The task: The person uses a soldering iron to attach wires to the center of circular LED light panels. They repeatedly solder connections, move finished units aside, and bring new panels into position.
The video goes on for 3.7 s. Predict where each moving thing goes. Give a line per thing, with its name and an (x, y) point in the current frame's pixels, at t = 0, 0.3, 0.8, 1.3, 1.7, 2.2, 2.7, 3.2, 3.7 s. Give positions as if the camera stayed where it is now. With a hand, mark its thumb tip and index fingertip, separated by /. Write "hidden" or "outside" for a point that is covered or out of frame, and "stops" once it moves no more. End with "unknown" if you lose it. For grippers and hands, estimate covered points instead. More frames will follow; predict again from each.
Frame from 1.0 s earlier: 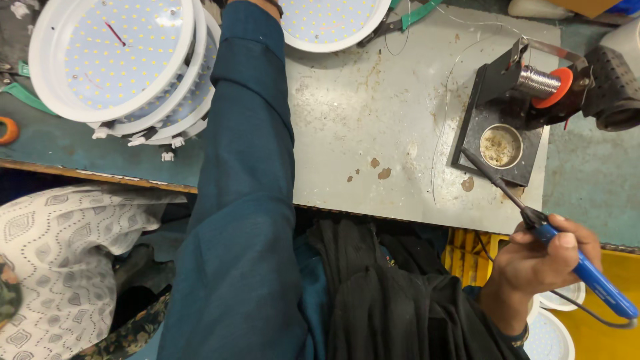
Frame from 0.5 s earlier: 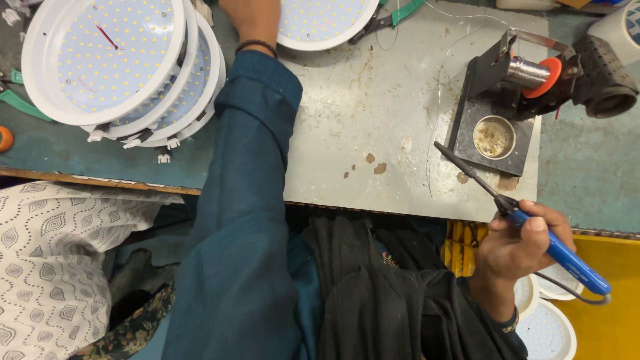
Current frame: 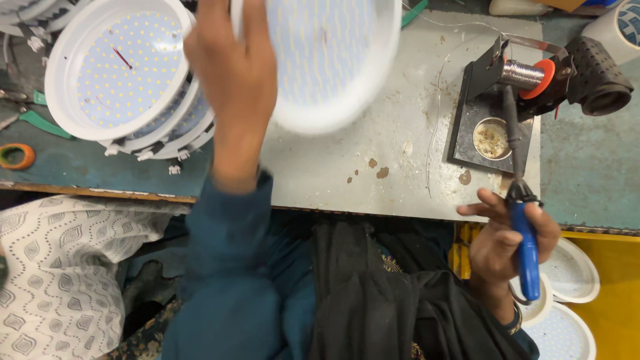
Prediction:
blue-handled soldering iron: (520, 200) (451, 180) (424, 172) (421, 174) (421, 176) (420, 177) (421, 177) (536, 232) (542, 268)
round white LED light panel: (320, 45) (364, 188) (354, 189) (352, 190) (354, 189) (353, 190) (356, 190) (351, 196) (347, 192)
left hand: (253, 28)/outside (324, 141)/(321, 118) (348, 199)/(350, 189) (359, 200)/(365, 185) (363, 181)/(362, 180) (361, 187)/(357, 183) (358, 187)/(353, 184) (360, 192)/(356, 188) (363, 190)/(357, 187)
right hand: (511, 237)/(529, 208) (421, 211)/(445, 182) (417, 199)/(416, 172) (413, 201)/(413, 174) (413, 202)/(413, 177) (414, 203)/(413, 178) (413, 204)/(413, 178) (551, 259)/(554, 227) (552, 266)/(546, 259)

